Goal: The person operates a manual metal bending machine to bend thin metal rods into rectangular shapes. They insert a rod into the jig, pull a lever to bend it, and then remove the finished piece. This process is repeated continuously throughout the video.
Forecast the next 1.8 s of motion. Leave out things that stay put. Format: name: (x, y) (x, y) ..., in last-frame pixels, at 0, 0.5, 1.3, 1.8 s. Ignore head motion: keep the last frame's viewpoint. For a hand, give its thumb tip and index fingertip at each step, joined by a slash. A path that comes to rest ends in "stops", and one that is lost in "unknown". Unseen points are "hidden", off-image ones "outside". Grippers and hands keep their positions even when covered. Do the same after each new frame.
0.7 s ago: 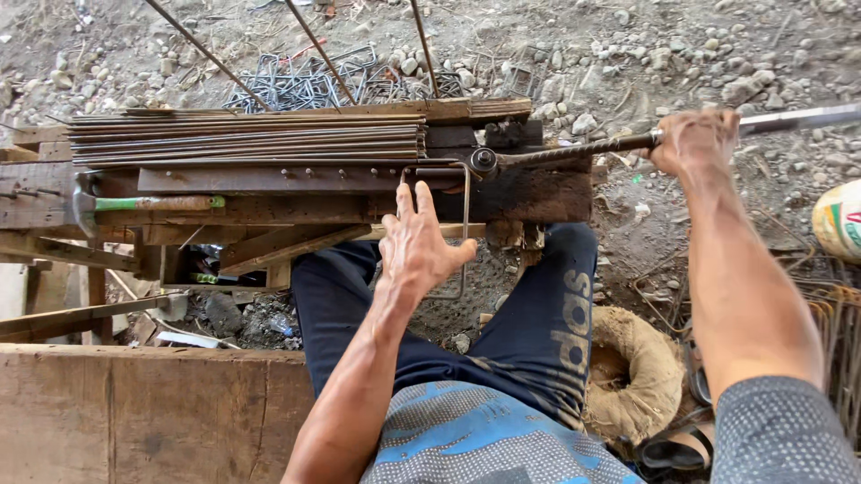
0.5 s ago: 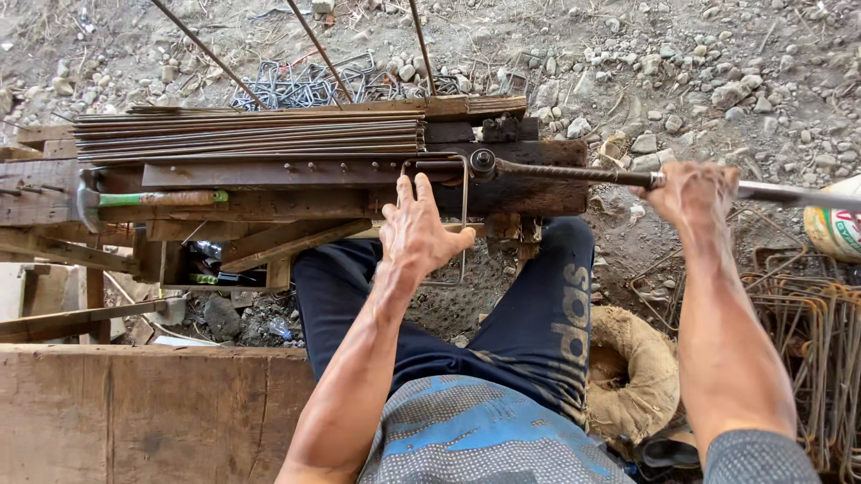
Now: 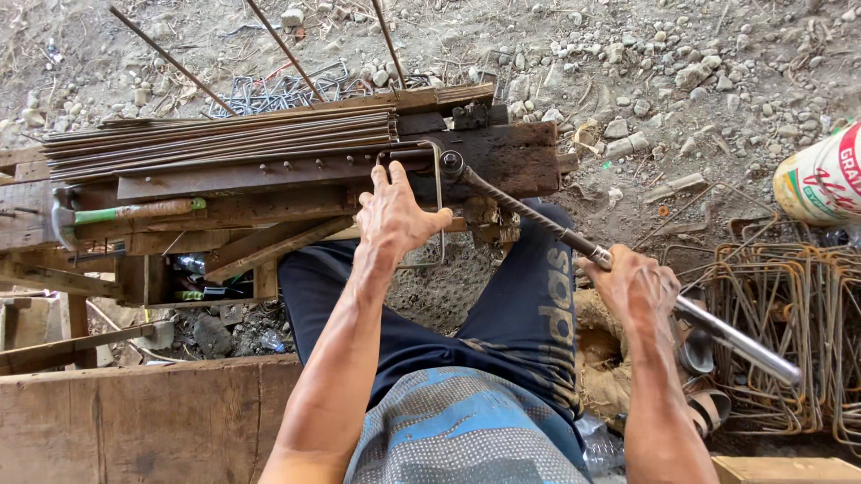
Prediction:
long metal bending lever: (619, 268) (633, 221) (587, 309) (637, 229)
left hand: (447, 217)/(391, 167) (450, 206)/(393, 163) (444, 207)/(394, 168) (377, 224)/(366, 196)
right hand: (587, 259)/(610, 274) (603, 219)/(625, 234) (566, 298)/(580, 315) (600, 230)/(635, 242)

